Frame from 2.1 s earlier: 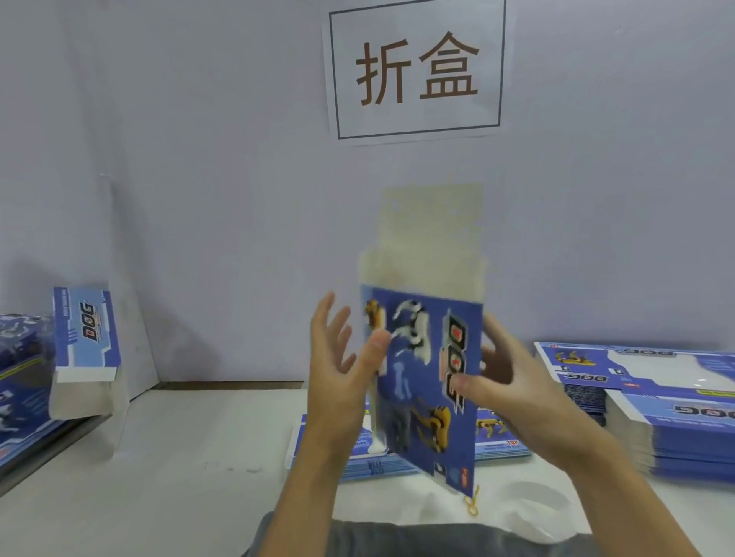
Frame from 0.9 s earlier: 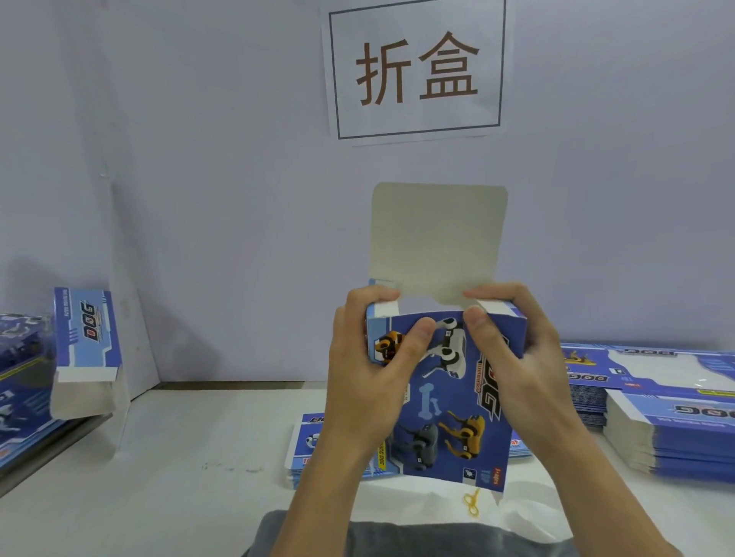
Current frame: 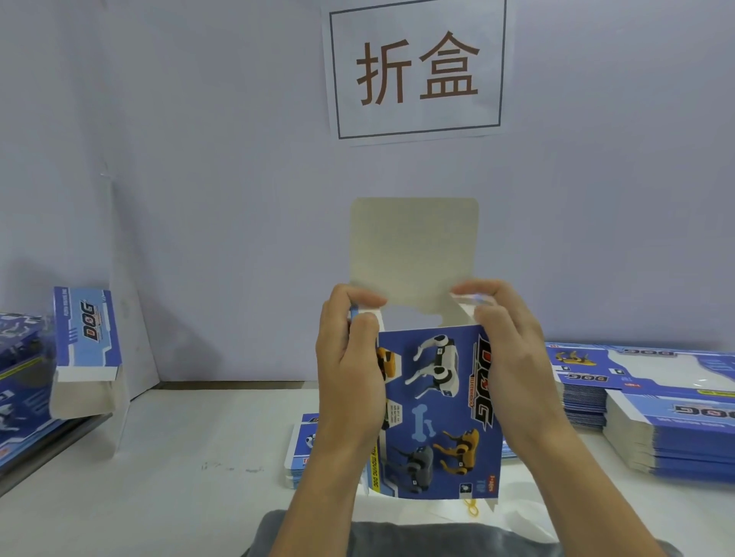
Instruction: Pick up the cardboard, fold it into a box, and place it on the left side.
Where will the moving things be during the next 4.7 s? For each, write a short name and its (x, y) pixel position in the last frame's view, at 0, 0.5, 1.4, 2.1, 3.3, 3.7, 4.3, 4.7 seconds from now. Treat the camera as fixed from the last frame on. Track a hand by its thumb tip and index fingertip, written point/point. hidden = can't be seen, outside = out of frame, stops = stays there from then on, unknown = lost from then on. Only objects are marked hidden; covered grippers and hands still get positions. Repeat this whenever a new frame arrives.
blue robot dog cardboard box: (434, 399) (433, 401) (434, 402) (486, 367) (480, 477) (482, 476) (461, 432) (451, 381)
left hand: (371, 318)/(389, 303) (368, 296)/(377, 291) (350, 312)/(371, 310) (366, 294)/(374, 271) (404, 365)/(399, 352) (403, 363)/(398, 366) (328, 312)/(323, 310) (381, 297)/(372, 254)
right hand: (475, 306)/(449, 286) (478, 310)/(463, 287) (491, 314)/(460, 308) (582, 263)/(580, 241) (443, 367)/(435, 351) (444, 374)/(438, 365) (473, 330)/(456, 335) (484, 300)/(496, 261)

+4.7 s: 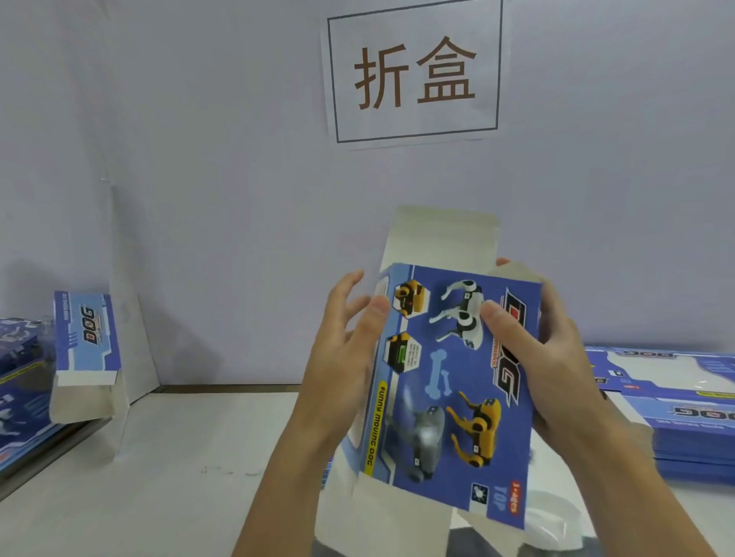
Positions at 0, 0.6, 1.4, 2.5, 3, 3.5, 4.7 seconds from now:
blue robot dog cardboard box: (448, 385) (435, 363) (427, 404) (426, 403) (430, 403) stops
left hand: (377, 301)/(369, 258) (407, 294)/(384, 243) (357, 305)/(330, 258) (365, 298)/(379, 293) (374, 309)/(389, 302) (384, 314)/(398, 300) (396, 331)/(400, 329)
right hand: (481, 303)/(493, 264) (462, 294)/(476, 231) (452, 306)/(463, 257) (466, 298)/(452, 299) (481, 315)/(467, 310) (480, 319)/(478, 310) (470, 335)/(466, 331)

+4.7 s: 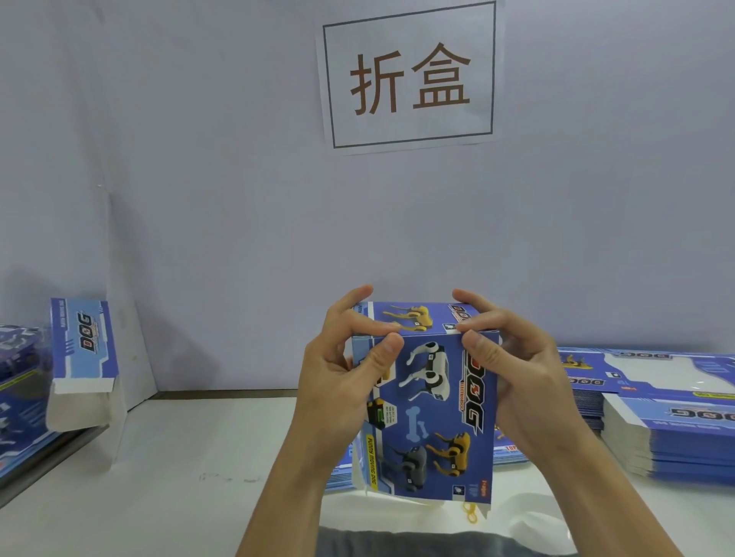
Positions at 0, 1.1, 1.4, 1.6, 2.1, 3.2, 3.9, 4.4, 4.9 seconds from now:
blue robot dog cardboard box: (430, 404) (399, 367) (368, 327) (433, 328) (411, 420) (414, 454) (416, 461) (457, 444) (432, 477)
left hand: (393, 336)/(397, 334) (371, 326)/(341, 316) (315, 328)/(333, 335) (379, 353)/(377, 356) (389, 334)/(350, 291) (357, 365)/(354, 340) (339, 354)/(361, 373) (359, 333)/(378, 343) (380, 370)/(392, 374)
right hand: (467, 339)/(462, 335) (414, 328)/(417, 280) (419, 319)/(441, 302) (463, 306)/(509, 281) (417, 386)/(442, 297) (440, 362)/(434, 343) (462, 357)/(431, 355) (489, 342)/(464, 344) (440, 381)/(423, 376)

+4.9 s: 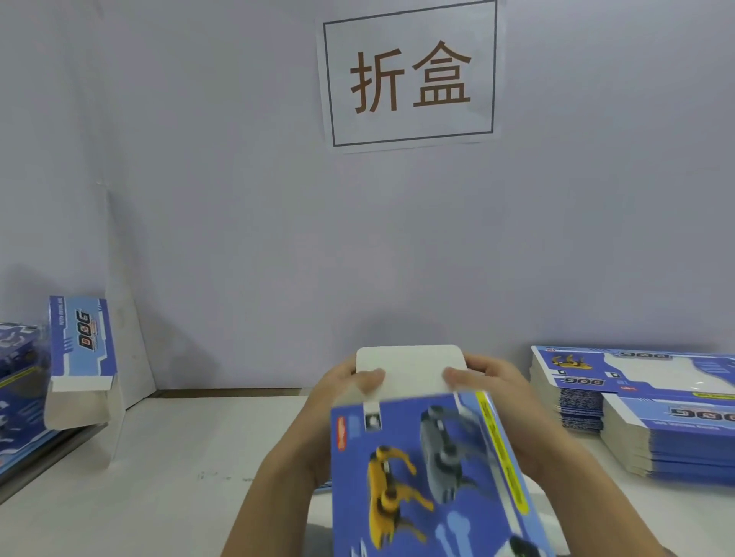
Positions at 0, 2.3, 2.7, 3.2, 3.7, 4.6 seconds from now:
blue robot dog cardboard box: (431, 477) (443, 363) (40, 226) (20, 322) stops
blue robot dog cardboard box: (324, 486) (324, 486) (324, 486) (402, 433) (395, 392) (418, 411)
left hand: (379, 369)/(391, 373) (339, 325)/(362, 326) (377, 394)/(370, 371) (397, 462)/(388, 437) (373, 412)/(378, 411) (420, 436)/(412, 416)
right hand: (439, 380)/(422, 375) (502, 407)/(494, 401) (500, 412)/(484, 396) (485, 425)/(467, 410) (442, 417)/(434, 422) (437, 421)/(433, 433)

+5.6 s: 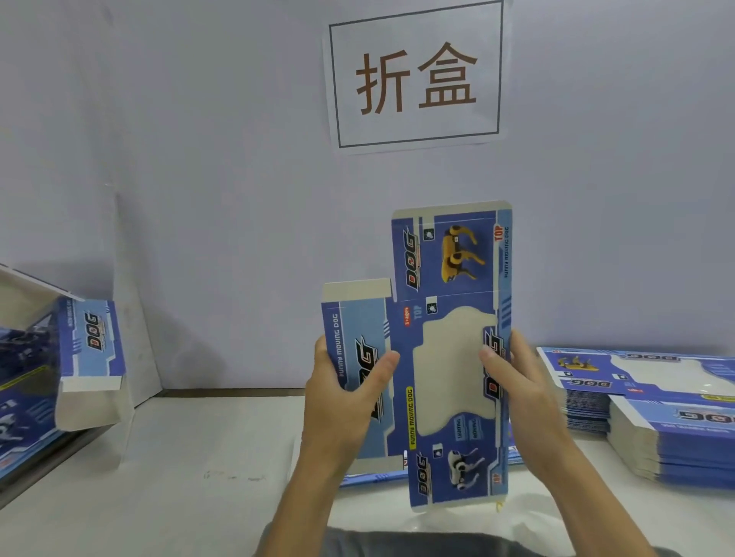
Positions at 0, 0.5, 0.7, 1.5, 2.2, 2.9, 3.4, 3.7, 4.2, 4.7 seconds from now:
blue robot dog cardboard box: (427, 365) (429, 365) (430, 364) (450, 308) (460, 322) (374, 354) (406, 369) (412, 375) (442, 369) (419, 370)
left hand: (391, 359)/(363, 334) (401, 362)/(363, 327) (385, 356)/(362, 337) (366, 335)/(381, 311) (432, 381)/(401, 321) (348, 358)/(345, 314) (342, 391)/(358, 309) (351, 398)/(369, 328) (434, 434)/(384, 320) (406, 364)/(389, 319)
right hand: (474, 345)/(469, 325) (486, 342)/(471, 319) (494, 343)/(472, 321) (453, 336)/(446, 308) (435, 380)/(403, 353) (389, 404)/(366, 382) (472, 366)/(450, 318) (476, 358)/(455, 326) (501, 348)/(491, 360) (447, 363)/(454, 293)

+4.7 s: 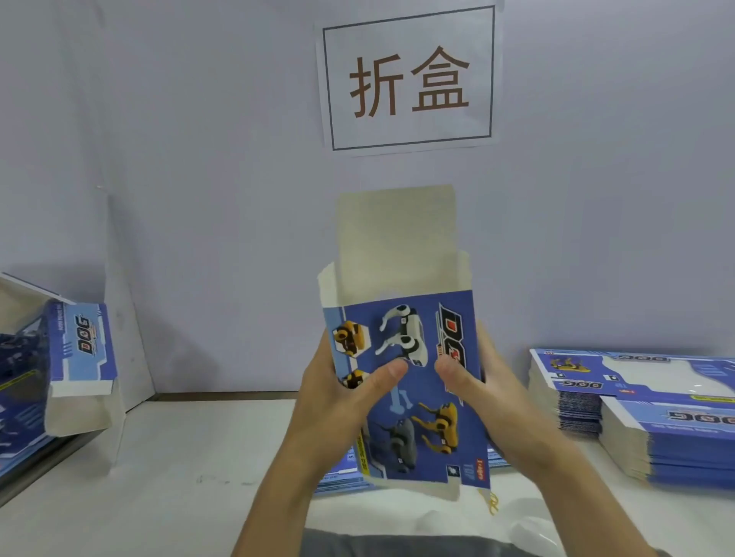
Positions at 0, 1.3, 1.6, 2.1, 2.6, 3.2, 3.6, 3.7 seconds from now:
blue robot dog cardboard box: (408, 373) (439, 384) (409, 398) (409, 405) (419, 416) (419, 426) stops
left hand: (399, 367)/(382, 321) (435, 385)/(386, 315) (390, 337)/(319, 276) (390, 330)/(371, 301) (359, 306)/(376, 320) (362, 320)/(361, 285) (330, 325)/(354, 335) (329, 324)/(349, 341)
right hand: (438, 365)/(447, 296) (468, 329)/(490, 279) (420, 349)/(446, 282) (419, 346)/(436, 288) (467, 297)/(422, 304) (459, 328)/(442, 297) (485, 327)/(445, 330) (486, 325)/(448, 336)

